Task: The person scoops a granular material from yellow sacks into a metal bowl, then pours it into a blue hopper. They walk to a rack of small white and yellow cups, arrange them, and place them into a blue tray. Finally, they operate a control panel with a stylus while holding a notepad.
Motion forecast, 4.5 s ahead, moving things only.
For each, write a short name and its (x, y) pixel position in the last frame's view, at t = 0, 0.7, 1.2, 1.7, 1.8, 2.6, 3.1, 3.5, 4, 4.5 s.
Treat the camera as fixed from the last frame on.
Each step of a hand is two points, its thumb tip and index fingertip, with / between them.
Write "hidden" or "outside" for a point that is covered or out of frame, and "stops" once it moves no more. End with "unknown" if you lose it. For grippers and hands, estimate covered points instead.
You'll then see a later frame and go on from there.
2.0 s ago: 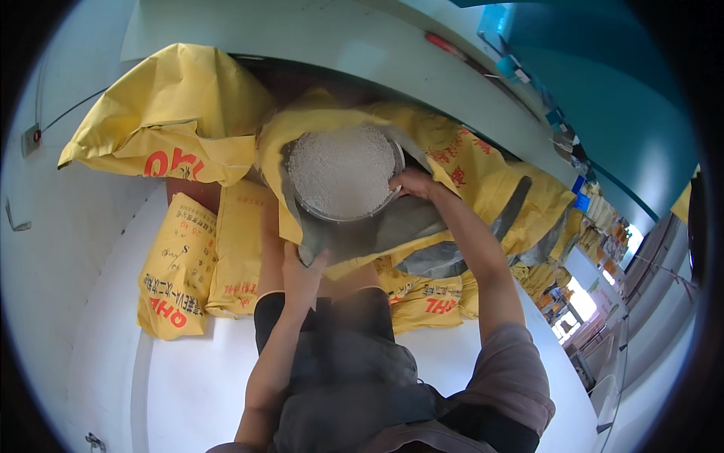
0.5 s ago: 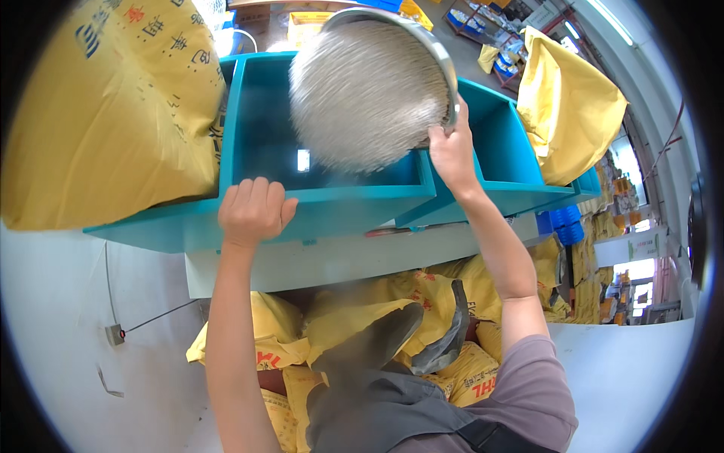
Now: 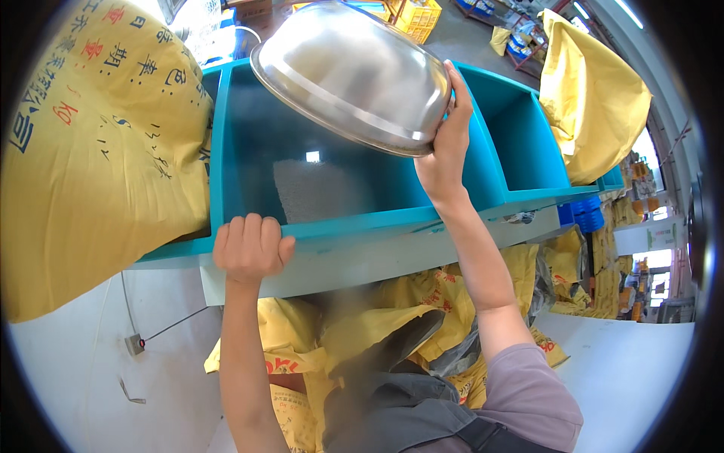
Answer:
metal bowl: (353, 79) (455, 316) hidden hidden hidden (374, 348) (425, 339) (460, 138) (326, 100) (460, 334)
open yellow sack with gray interior: (379, 334) (379, 334) (384, 344) (387, 348) (388, 350) (385, 351) (287, 332) stops
left hand: (288, 231)/(264, 241) (300, 259)/(282, 247) (371, 402)/(363, 401) (385, 404)/(384, 404) (385, 403)/(383, 408) (373, 395)/(373, 400) (305, 327)/(288, 320) (319, 213)/(302, 217) (313, 216)/(297, 222) (288, 201)/(281, 208)
right hand: (405, 116)/(451, 70) (473, 334)/(481, 309) (373, 332)/(365, 328) (412, 338)/(409, 333) (408, 339)/(405, 335) (400, 340)/(395, 340) (463, 360)/(458, 351) (497, 224)/(494, 212) (404, 130)/(439, 87) (476, 363)/(482, 350)

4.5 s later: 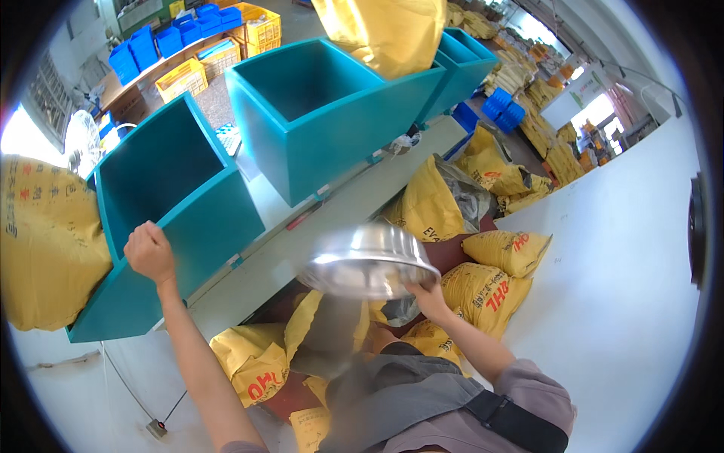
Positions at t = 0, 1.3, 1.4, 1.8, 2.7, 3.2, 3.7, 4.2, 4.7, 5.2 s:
metal bowl: (371, 264) (449, 282) (468, 299) (484, 327) (495, 250) (498, 252) (501, 233) (507, 266) (510, 229) (501, 196)
upturned yellow sack: (382, 28) (382, 28) (382, 28) (382, 28) (393, 18) (364, 31) (322, 31) (364, 22) stops
left hand: (149, 222)/(152, 232) (298, 105)/(282, 116) (286, 105)/(270, 117) (270, 103)/(257, 117) (404, 70)/(389, 49) (356, 32)/(356, 18) (342, 89)/(329, 87) (447, 62)/(442, 55) (459, 61)/(454, 68) (464, 64)/(456, 70)
right hand: (406, 283)/(406, 268) (474, 296)/(470, 288) (486, 315)/(485, 308) (491, 346)/(490, 341) (510, 264)/(507, 257) (510, 267)/(509, 264) (517, 247)/(514, 243) (518, 278)/(514, 279) (519, 229)/(520, 230) (513, 194)/(512, 195)

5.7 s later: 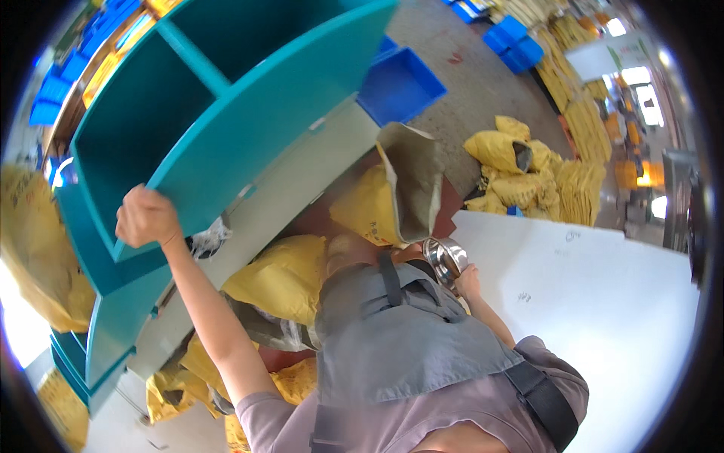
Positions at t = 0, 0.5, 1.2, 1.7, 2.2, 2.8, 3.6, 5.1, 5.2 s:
metal bowl: (446, 263) (480, 264) (445, 162) (289, 329) (287, 333) (272, 339) (293, 301) (301, 288) (294, 289)
open yellow sack with clear liner: (275, 289) (275, 289) (277, 293) (267, 299) (271, 290) (268, 277) (280, 309) stops
left hand: (134, 187)/(145, 187) (167, 150)/(147, 147) (295, 313)/(278, 312) (298, 333)/(295, 330) (311, 327)/(309, 325) (310, 330)/(307, 337) (309, 366)/(313, 365) (291, 358)/(294, 360) (291, 355)/(292, 359)
right hand: (457, 278)/(468, 270) (501, 273)/(504, 266) (475, 189)/(477, 178) (296, 303)/(262, 294) (298, 305)/(270, 307) (283, 315)/(261, 315) (291, 288)/(279, 294) (292, 261)/(288, 261) (289, 261)/(286, 261)

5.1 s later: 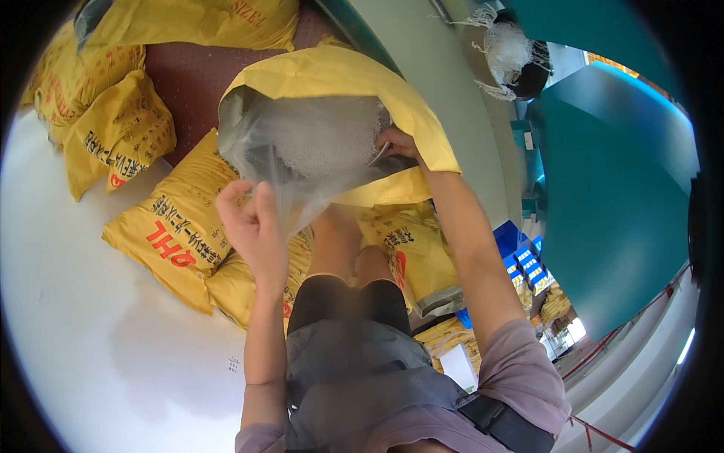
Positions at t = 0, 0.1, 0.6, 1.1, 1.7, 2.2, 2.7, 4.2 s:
metal bowl: (328, 136) (328, 125) (333, 122) (503, 243) (682, 246) (684, 305) (473, 340) (461, 134)
open yellow sack with clear liner: (334, 130) (335, 129) (337, 135) (309, 86) (309, 86) (309, 86) (309, 86) hidden
left hand: (265, 188)/(250, 187) (273, 188)/(251, 181) (264, 207)/(239, 191) (337, 167)/(309, 131) (675, 233)/(667, 215) (679, 224)/(671, 196) (533, 288)/(544, 262) (443, 146)/(435, 140)
right hand: (381, 134)/(376, 123) (385, 131)/(380, 121) (386, 158)/(374, 150) (504, 315)/(502, 305) (659, 279)/(666, 274) (656, 317)/(664, 342) (443, 365)/(448, 354) (399, 293)/(398, 290)

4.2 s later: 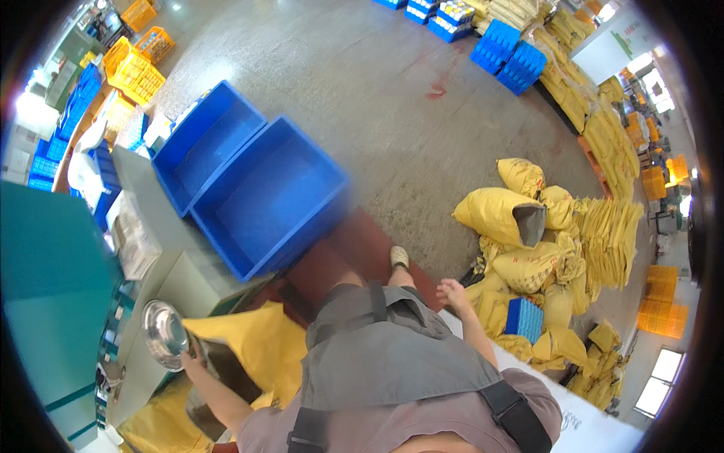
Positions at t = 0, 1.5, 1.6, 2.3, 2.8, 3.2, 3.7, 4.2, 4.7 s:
left hand: (179, 347)/(184, 346) (312, 129)/(313, 132) (320, 142)/(323, 144) (192, 81)/(191, 86) (221, 93)/(223, 91) (148, 125)/(150, 127) (153, 133)/(156, 132) (148, 150)/(150, 147) (126, 203)/(128, 198)
right hand: (442, 286)/(440, 283) (357, 57)/(356, 59) (325, 41)/(325, 43) (265, 37)/(266, 39) (173, 61)/(174, 63) (146, 95)/(148, 97) (110, 152)/(112, 154) (108, 187)/(111, 189) (110, 229)/(112, 231)

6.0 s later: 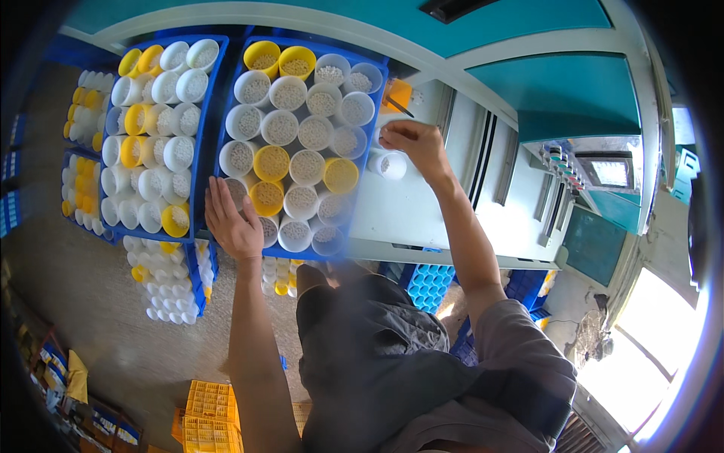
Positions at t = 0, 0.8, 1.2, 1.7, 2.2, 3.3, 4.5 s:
right hand: (387, 134)/(384, 128) (333, 172)/(324, 166) (309, 173)/(311, 176) (309, 173)/(312, 176) (311, 168)/(308, 163) (304, 244)/(299, 239) (406, 173)/(404, 165)

